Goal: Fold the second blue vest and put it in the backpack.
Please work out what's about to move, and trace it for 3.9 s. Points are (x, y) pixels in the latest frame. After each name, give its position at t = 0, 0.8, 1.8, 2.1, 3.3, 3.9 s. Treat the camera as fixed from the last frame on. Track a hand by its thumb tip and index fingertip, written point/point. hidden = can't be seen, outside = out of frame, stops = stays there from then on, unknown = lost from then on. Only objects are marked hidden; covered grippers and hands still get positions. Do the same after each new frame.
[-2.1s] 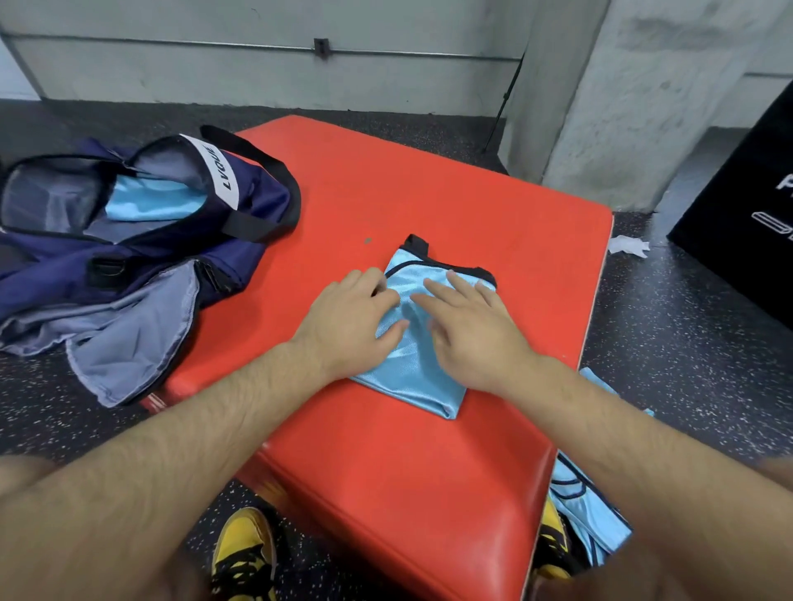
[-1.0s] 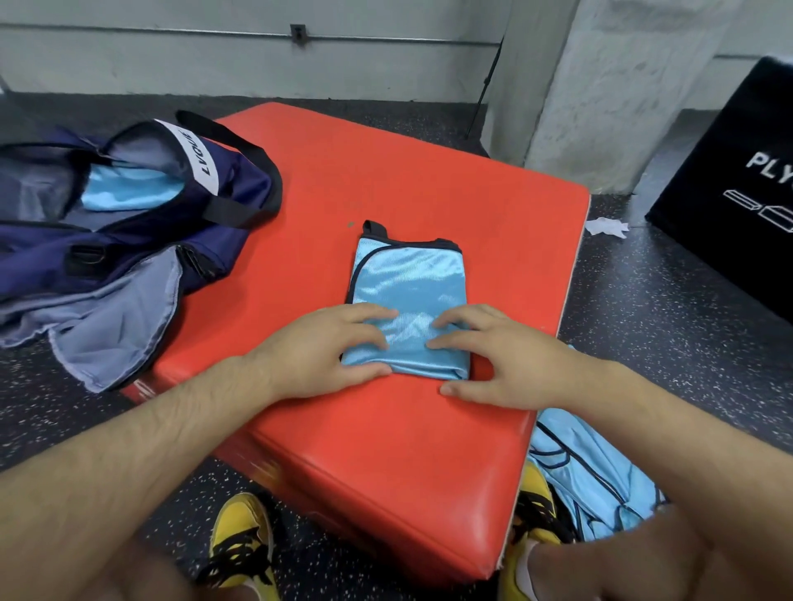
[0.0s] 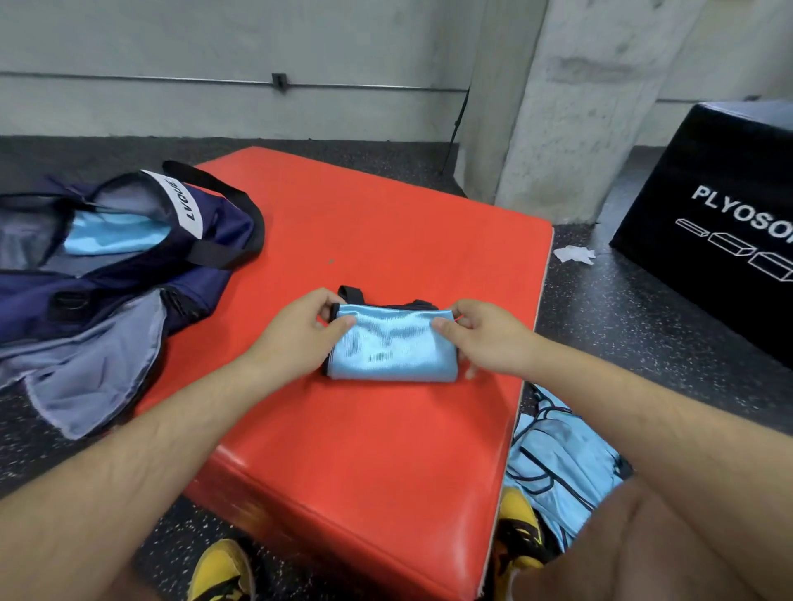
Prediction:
light blue vest with black trim: (393, 343) (390, 338) (384, 346) (367, 339) (94, 252) (120, 254)
left hand: (352, 315)/(348, 313) (387, 340)/(388, 303) (345, 341)/(357, 319) (328, 334)/(340, 318) (37, 248)/(56, 235) (113, 270)/(116, 247)
right hand: (435, 319)/(446, 334) (400, 335)/(396, 302) (420, 334)/(408, 312) (400, 321)/(397, 296) (114, 238)/(128, 225) (126, 277)/(138, 246)

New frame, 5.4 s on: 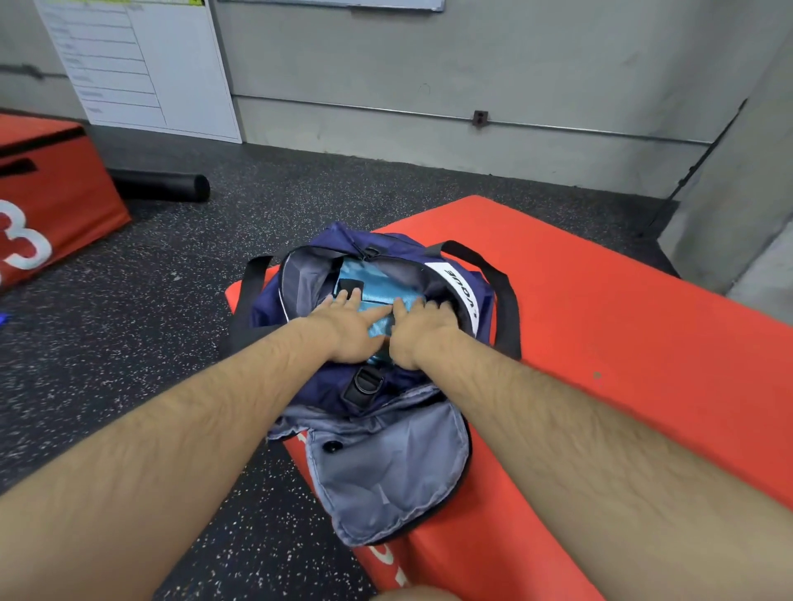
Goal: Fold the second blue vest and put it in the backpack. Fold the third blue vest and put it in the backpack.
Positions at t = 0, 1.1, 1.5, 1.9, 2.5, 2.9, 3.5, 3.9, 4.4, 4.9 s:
light blue vest with black trim: (378, 320) hidden hidden hidden hidden hidden hidden (384, 335) stops
light blue vest with black trim: outside outside outside outside outside outside outside (595, 405) (607, 408) (616, 424)
left hand: (383, 335)/(387, 304) outside outside outside outside outside unknown
right hand: (401, 334)/(402, 298) outside outside outside outside outside unknown

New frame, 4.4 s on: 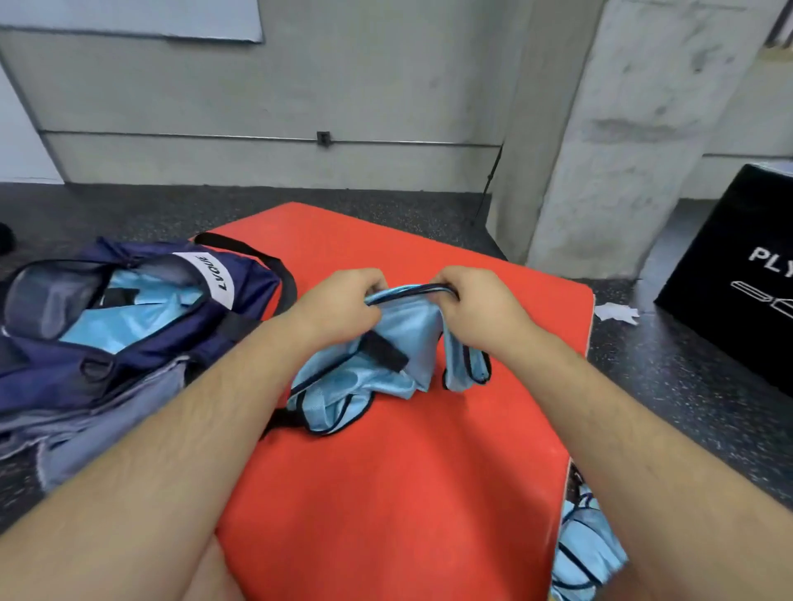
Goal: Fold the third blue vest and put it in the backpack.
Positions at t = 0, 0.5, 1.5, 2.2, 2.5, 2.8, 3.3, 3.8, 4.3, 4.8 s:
light blue vest with black trim: (382, 353) (389, 366) (417, 334) (434, 353) (440, 338) (428, 320) (411, 267) (391, 268) (394, 261) (403, 40)
left hand: (370, 310)/(381, 304) (409, 303)/(397, 315) (352, 297)/(358, 293) (404, 289)/(402, 301) (406, 298)/(404, 298) (375, 267)/(389, 262) (215, 130)/(221, 132) outside (217, 71)/(210, 53) outside
right hand: (441, 294)/(432, 297) (410, 318)/(402, 304) (458, 293)/(459, 297) (413, 298)/(416, 297) (446, 278)/(441, 267) (485, 228)/(463, 232) (565, 104)/(590, 107) outside (595, 103)/(591, 86) outside

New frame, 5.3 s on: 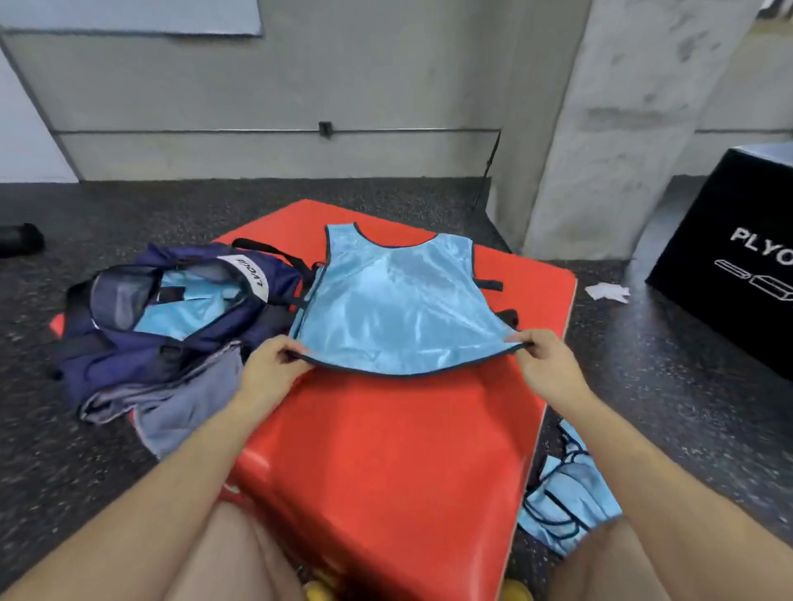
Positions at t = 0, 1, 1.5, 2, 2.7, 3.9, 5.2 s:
light blue vest with black trim: (403, 304) (408, 347) (417, 363) (424, 364) (400, 381) (400, 380) (410, 368)
left hand: (313, 371)/(308, 359) (400, 386)/(380, 354) (372, 399)/(356, 369) (365, 343)/(354, 323) (392, 349)/(385, 326) (515, 503)/(511, 460) (280, 470)/(304, 447)
right hand: (520, 354)/(505, 342) (429, 388)/(440, 356) (409, 408)/(418, 370) (374, 360)/(376, 339) (450, 348)/(457, 327) (522, 499)/(508, 467) (545, 461)/(523, 445)

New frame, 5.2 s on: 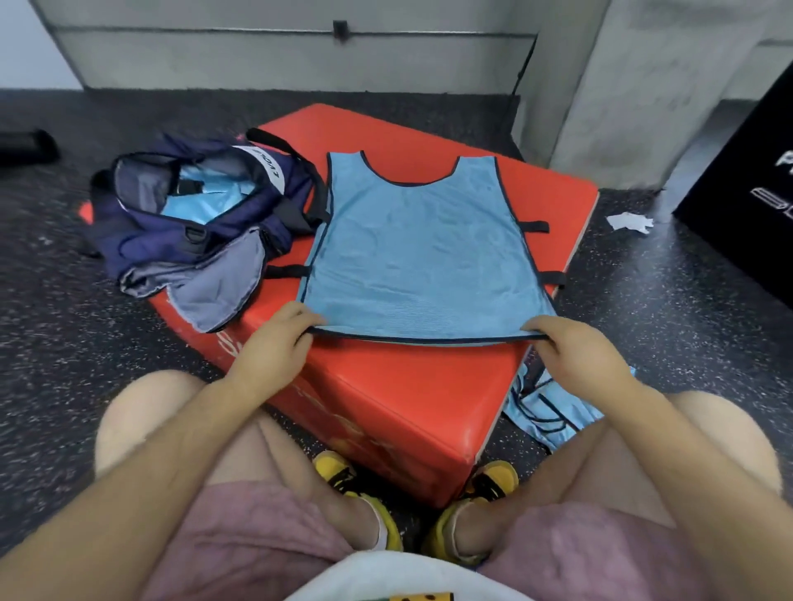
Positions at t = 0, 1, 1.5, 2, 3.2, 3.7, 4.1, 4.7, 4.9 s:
light blue vest with black trim: (421, 254) (439, 293) (423, 291) (423, 284) (454, 113) (459, 201) (450, 105) (432, 227) (433, 226)
left hand: (300, 338)/(321, 321) (315, 225)/(314, 237) (335, 210)/(333, 216) (338, 197)/(331, 207) (312, 21)/(342, 5) (308, 58)/(335, 40) (318, 15)/outside (355, 285)/(363, 278) (357, 286)/(364, 278)
right hand: (542, 342)/(523, 329) (575, 246)/(576, 249) (527, 226)/(534, 236) (515, 211)/(526, 223) (616, 51)/(595, 45) (657, 60)/(629, 55) (623, 44)/(606, 2) (522, 295)/(508, 284) (519, 292)/(508, 284)

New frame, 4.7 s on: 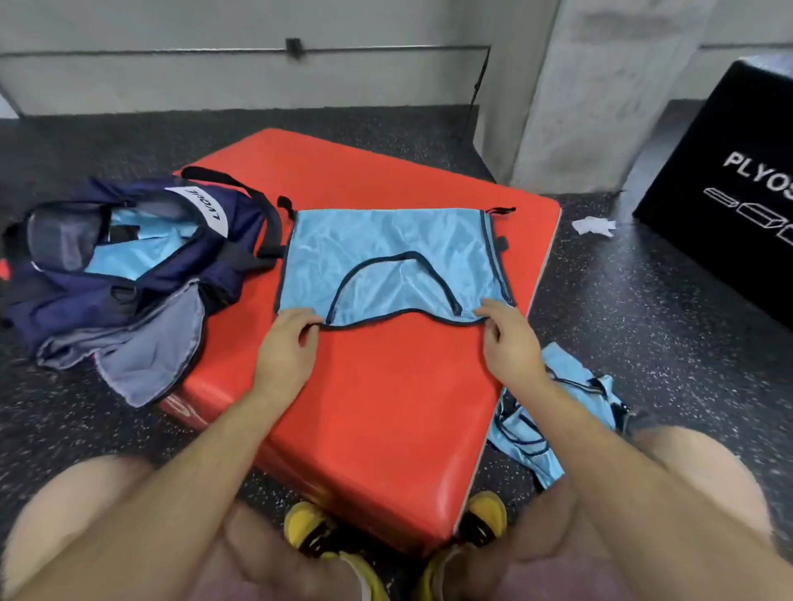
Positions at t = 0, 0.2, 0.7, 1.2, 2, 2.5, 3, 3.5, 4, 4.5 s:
light blue vest with black trim: (392, 264) (392, 264) (390, 275) (390, 304) (387, 325) (409, 333) (411, 298) (406, 291) (409, 300) (406, 303)
left hand: (312, 334)/(321, 325) (314, 335)/(321, 326) (343, 316)/(328, 285) (396, 316)/(382, 282) (454, 284)/(461, 262) (451, 273)/(438, 252) (413, 227)/(409, 213) (373, 287)/(362, 261) (371, 332)/(367, 301) (378, 356)/(377, 319)
right hand: (492, 329)/(477, 318) (488, 328)/(476, 319) (445, 312)/(457, 285) (409, 312)/(421, 284) (459, 294)/(475, 272) (462, 270)/(453, 255) (424, 259)/(431, 244) (386, 296)/(387, 272) (385, 337)/(387, 306) (388, 357)/(390, 322)

